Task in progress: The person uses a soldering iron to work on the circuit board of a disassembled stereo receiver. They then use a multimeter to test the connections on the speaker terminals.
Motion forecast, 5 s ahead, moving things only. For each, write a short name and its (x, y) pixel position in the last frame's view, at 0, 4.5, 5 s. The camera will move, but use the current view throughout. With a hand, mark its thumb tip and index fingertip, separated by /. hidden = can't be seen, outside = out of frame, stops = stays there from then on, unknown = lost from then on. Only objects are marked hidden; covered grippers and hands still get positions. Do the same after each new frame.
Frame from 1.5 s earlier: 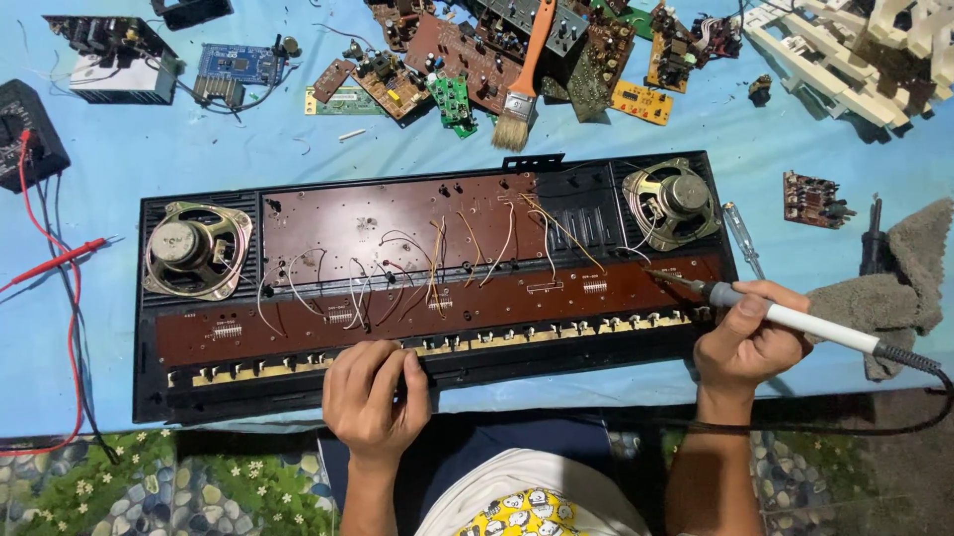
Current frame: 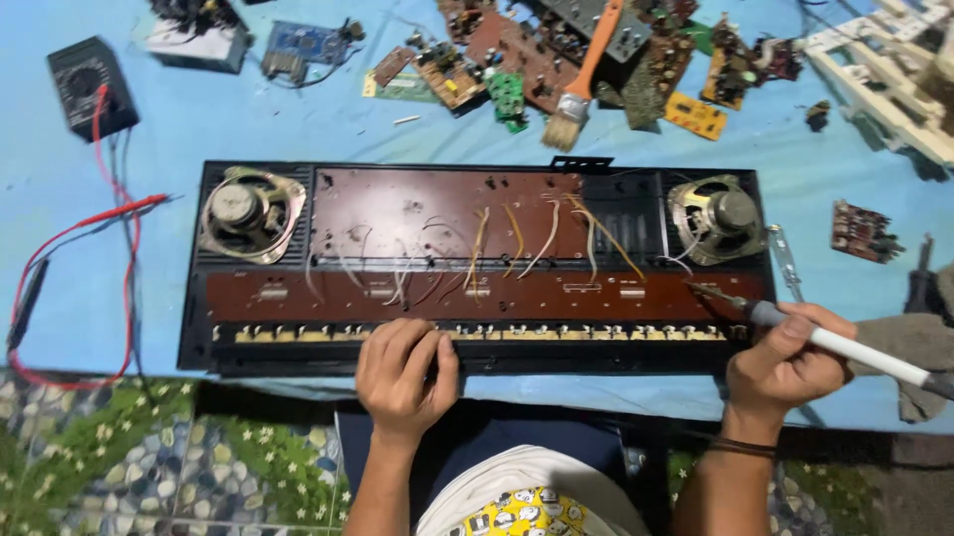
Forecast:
left hand: (442, 336)/(441, 333) (170, 44)/(174, 67) (193, 33)/(204, 56)

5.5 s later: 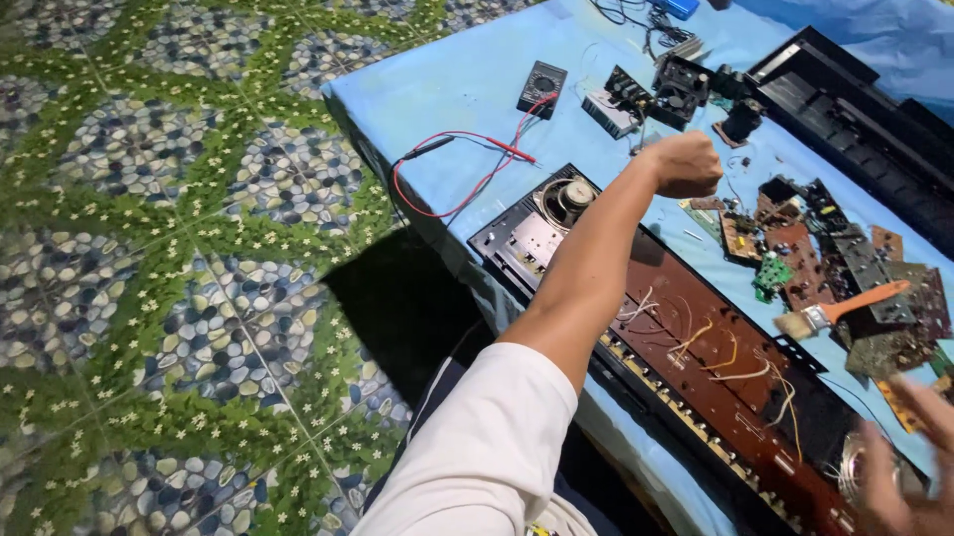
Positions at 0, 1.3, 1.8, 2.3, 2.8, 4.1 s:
left hand: (698, 168)/(679, 178) (574, 213)/(571, 219) (542, 254)/(542, 252) (524, 251)/(525, 255) (520, 246)/(522, 254) unknown

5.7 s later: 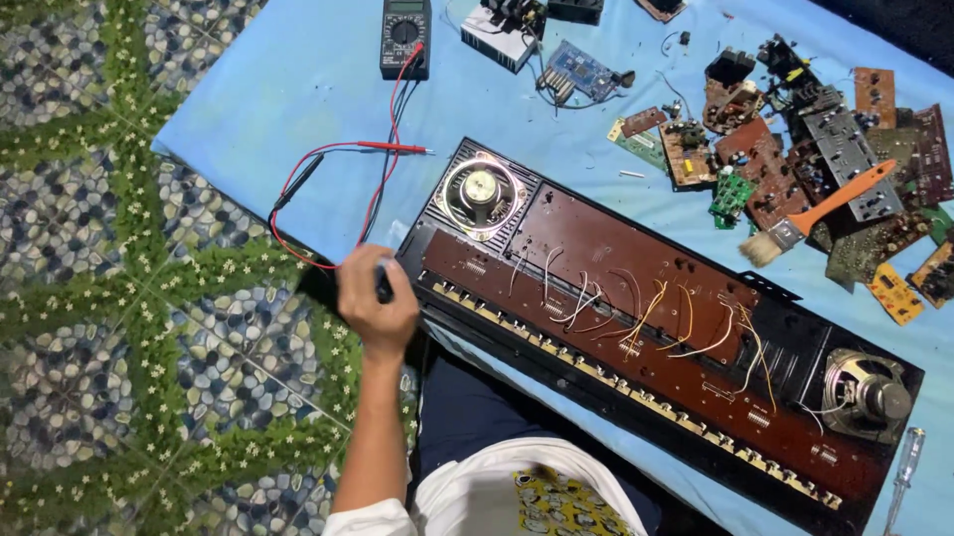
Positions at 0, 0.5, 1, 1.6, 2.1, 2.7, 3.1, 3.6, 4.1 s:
red multimeter probe: (392, 147) (392, 147) (392, 147) (392, 147) (370, 134) (535, 254) (510, 252) (530, 256) (490, 264)
black multimeter probe: (300, 180) (300, 180) (326, 182) (345, 160) (352, 164) (487, 290) (464, 310) (475, 290) (403, 341)
left hand: (386, 257)/(391, 251) (321, 187)/(288, 185) (333, 192)/(307, 192) (351, 167)/(340, 160) (356, 156)/(350, 135) (502, 310)/(511, 288) (485, 310)/(480, 290) (477, 346)/(457, 399) (442, 296)/(437, 320)

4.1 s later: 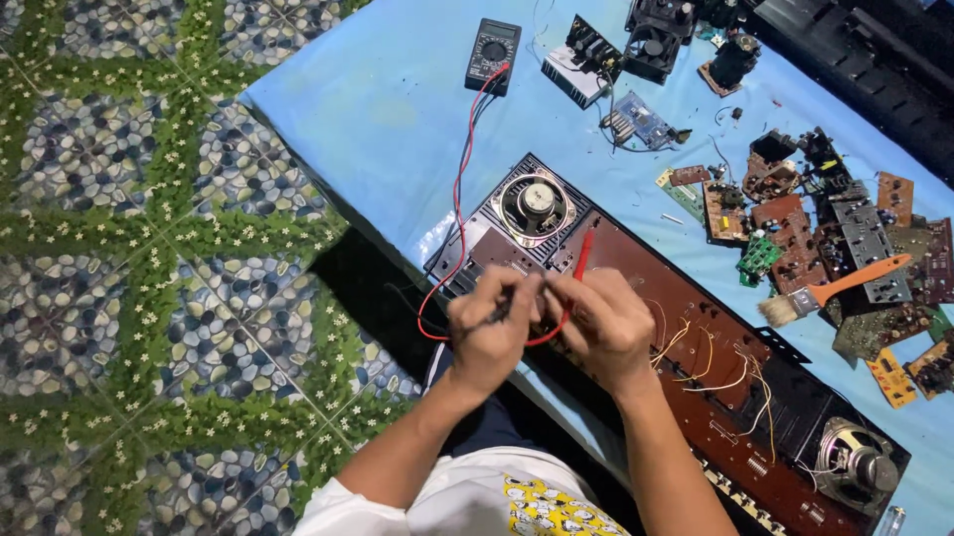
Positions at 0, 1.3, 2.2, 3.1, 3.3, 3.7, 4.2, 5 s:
red multimeter probe: (583, 259) (591, 234) stops
black multimeter probe: (511, 302) (521, 225) stops
left hand: (542, 275)/(531, 296) (538, 199)/(520, 231) (545, 200)/(523, 230) stops
right hand: (547, 297)/(553, 280) (587, 236)/(587, 235) (586, 230)/(587, 232) stops

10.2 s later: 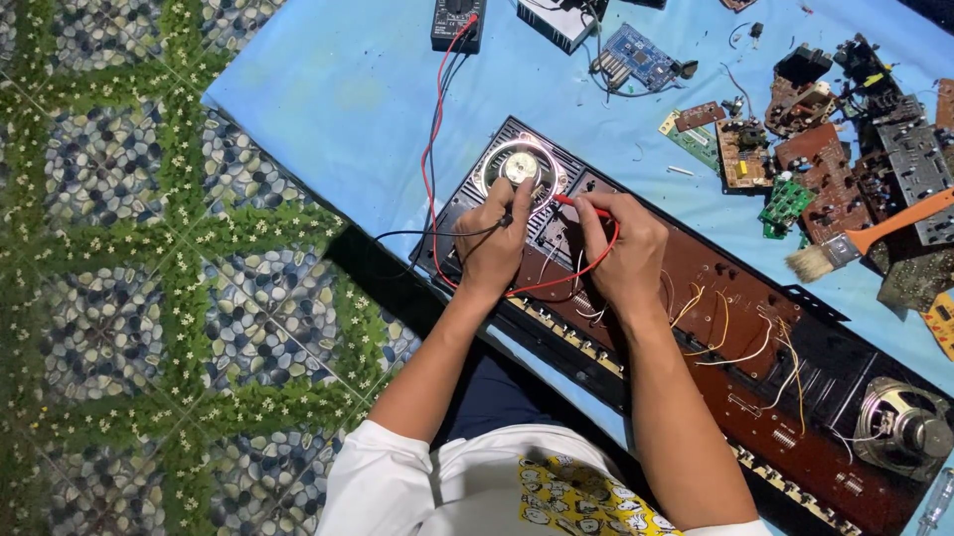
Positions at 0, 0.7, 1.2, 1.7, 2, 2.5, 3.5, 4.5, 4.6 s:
red multimeter probe: (583, 205) (583, 206) (583, 205) (585, 206) (584, 205) (545, 211) (404, 133) stops
black multimeter probe: (508, 216) (509, 214) (510, 214) (512, 214) (511, 213) (484, 264) (428, 254) (415, 252) (417, 254)
black digital multimeter: (458, 18) (458, 18) (458, 18) (458, 18) (458, 18) (458, 18) outside (441, 11) (449, 3)
left hand: (530, 182)/(509, 215) (532, 180)/(510, 215) (534, 180)/(511, 215) (533, 181)/(512, 214) (534, 182)/(513, 215) (506, 225)/(533, 205) (446, 232)/(453, 208) (428, 227)/(447, 210) (431, 229)/(448, 211)
right hand: (578, 202)/(579, 204) (580, 201)/(580, 204) (580, 200)/(582, 204) (580, 201)/(581, 203) (581, 201)/(581, 204) (528, 213)/(526, 200) (428, 0)/outside outside (423, 41)/(451, 39)

